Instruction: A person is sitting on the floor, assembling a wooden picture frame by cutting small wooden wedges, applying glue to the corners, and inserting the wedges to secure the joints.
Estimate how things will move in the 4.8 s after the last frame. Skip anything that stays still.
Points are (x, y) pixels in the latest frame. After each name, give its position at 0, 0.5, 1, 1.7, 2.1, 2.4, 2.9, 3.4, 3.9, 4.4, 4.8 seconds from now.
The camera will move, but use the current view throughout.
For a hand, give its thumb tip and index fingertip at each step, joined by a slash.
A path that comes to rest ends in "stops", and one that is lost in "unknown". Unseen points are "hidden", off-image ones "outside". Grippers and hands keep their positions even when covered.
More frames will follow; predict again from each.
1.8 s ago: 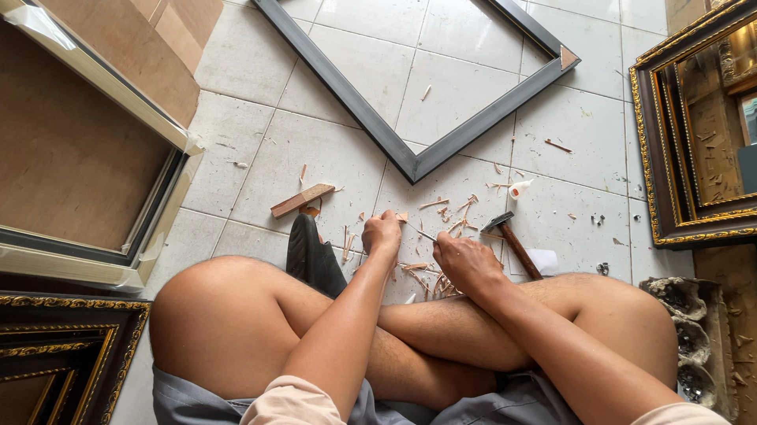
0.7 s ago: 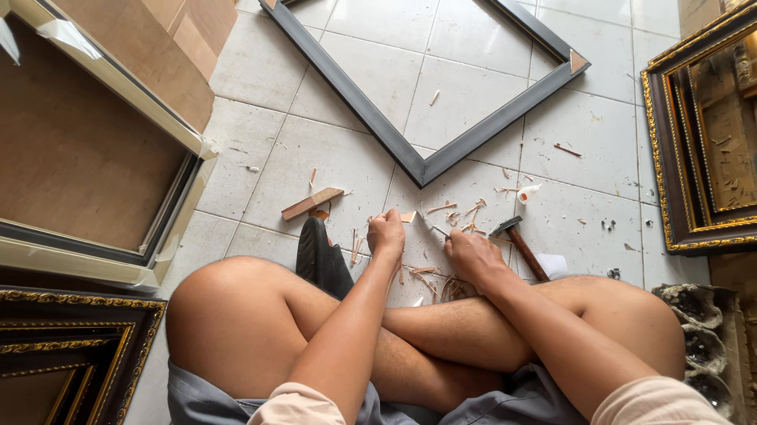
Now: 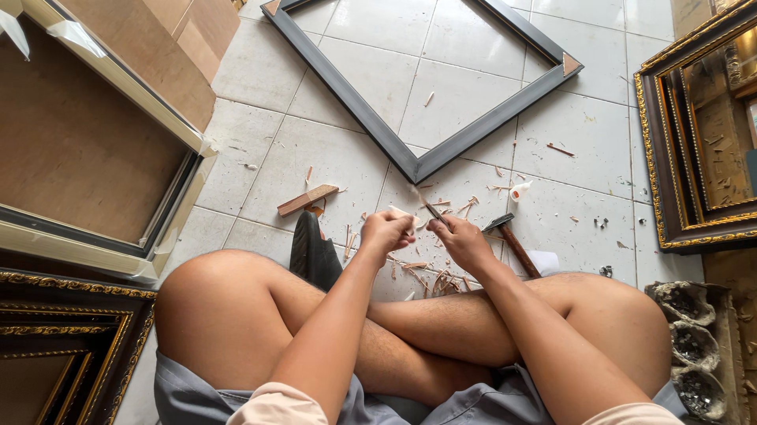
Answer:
metal knife: (433, 211) (431, 236) (426, 232) (427, 233) (427, 232) (427, 233) (425, 236) (425, 236) (425, 233) (414, 222) (410, 216)
left hand: (412, 219)/(407, 223) (383, 212)/(396, 223) stops
right hand: (429, 218)/(438, 236) (434, 240)/(443, 249) (435, 238)/(444, 246) (434, 238)/(443, 247) (435, 238)/(444, 247) (436, 237)/(444, 249) (432, 242)/(441, 253) (432, 242)/(439, 254) (432, 239)/(436, 253) (419, 228)/(426, 238) (413, 223)/(421, 231)

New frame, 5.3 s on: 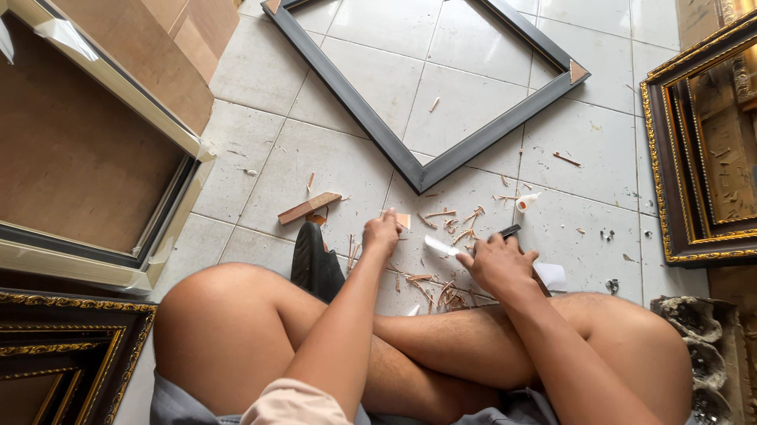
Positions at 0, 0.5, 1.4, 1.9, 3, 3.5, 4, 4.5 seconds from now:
triangular wooden wedge: (401, 221) (448, 199) (439, 204) (442, 203) (411, 181) stops
metal knife: (451, 250) (456, 281) stops
small white glue bottle: (525, 202) (525, 202) (525, 202) (531, 199) (456, 213) (466, 212) (460, 214) (458, 216)
left hand: (392, 213)/(403, 233) (404, 199)/(410, 163) (427, 230)/(417, 234) (439, 236)/(444, 212) (419, 230)/(416, 186) (417, 230)/(416, 187) (417, 221)/(414, 188) (413, 205)/(411, 193)
right hand: (461, 250)/(478, 254) (447, 202)/(450, 207) (526, 174)/(505, 196) (517, 194)/(524, 195) (447, 211)/(452, 223) (455, 210)/(460, 225) (454, 212)/(457, 227) (450, 216)/(453, 234)

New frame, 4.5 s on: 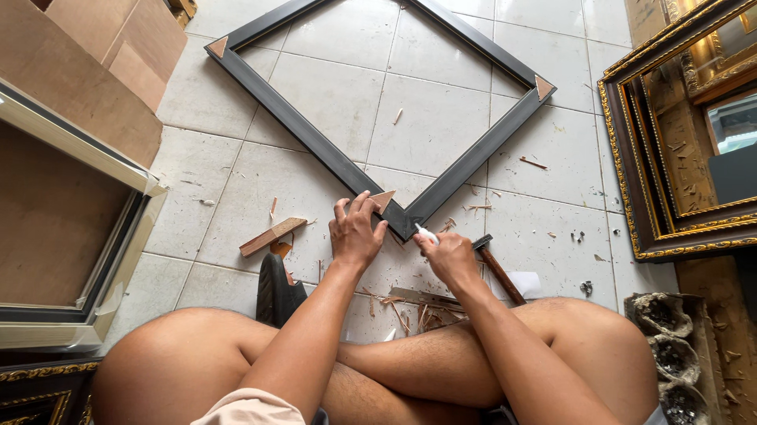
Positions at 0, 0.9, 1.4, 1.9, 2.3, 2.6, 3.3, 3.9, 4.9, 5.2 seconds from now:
triangular wooden wedge: (381, 201) (362, 200) (358, 201) (388, 209) (408, 221) (409, 220) (407, 222) stops
small white glue bottle: (427, 236) (408, 238) (409, 233) (433, 219) (499, 206) stops
left hand: (382, 225)/(378, 213) (370, 211)/(355, 197) (368, 212)/(352, 198) (391, 224)/(379, 200) (406, 238)/(400, 204) (407, 238)/(400, 203) (383, 257)/(397, 222) (393, 261)/(398, 223) (393, 266)/(397, 223) (380, 224)/(392, 215)
right hand: (419, 235)/(425, 252) (400, 235)/(412, 256) (401, 232)/(414, 251) (419, 216)/(422, 244) (496, 202)/(494, 207) (496, 211)/(505, 206) (429, 241)/(416, 217) (430, 228)/(414, 227) (423, 251)/(411, 226) (432, 234)/(415, 228)

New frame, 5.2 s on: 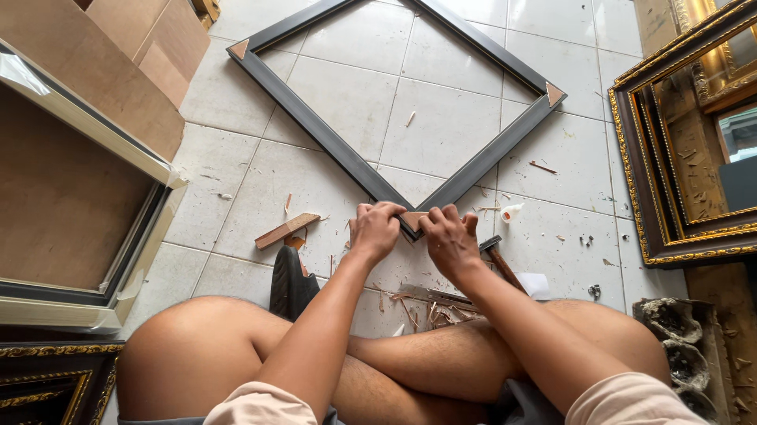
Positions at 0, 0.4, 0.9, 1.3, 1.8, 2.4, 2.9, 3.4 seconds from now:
dark gray picture frame: (400, 96) (400, 96) (400, 96) (400, 96) (400, 96) (408, 69) outside outside
left hand: (391, 222)/(403, 214) (380, 245)/(403, 212) (383, 247)/(402, 221) (393, 256)/(401, 225) (395, 238)/(394, 225) (351, 194)/(354, 206) (585, 69)/(548, 63) outside
right hand: (442, 234)/(426, 227) (443, 233)/(422, 219) (435, 231)/(408, 215) (423, 221)/(396, 207) (423, 245)/(411, 241) (388, 177)/(402, 156) (598, 193)/(607, 169) (746, 224)/outside

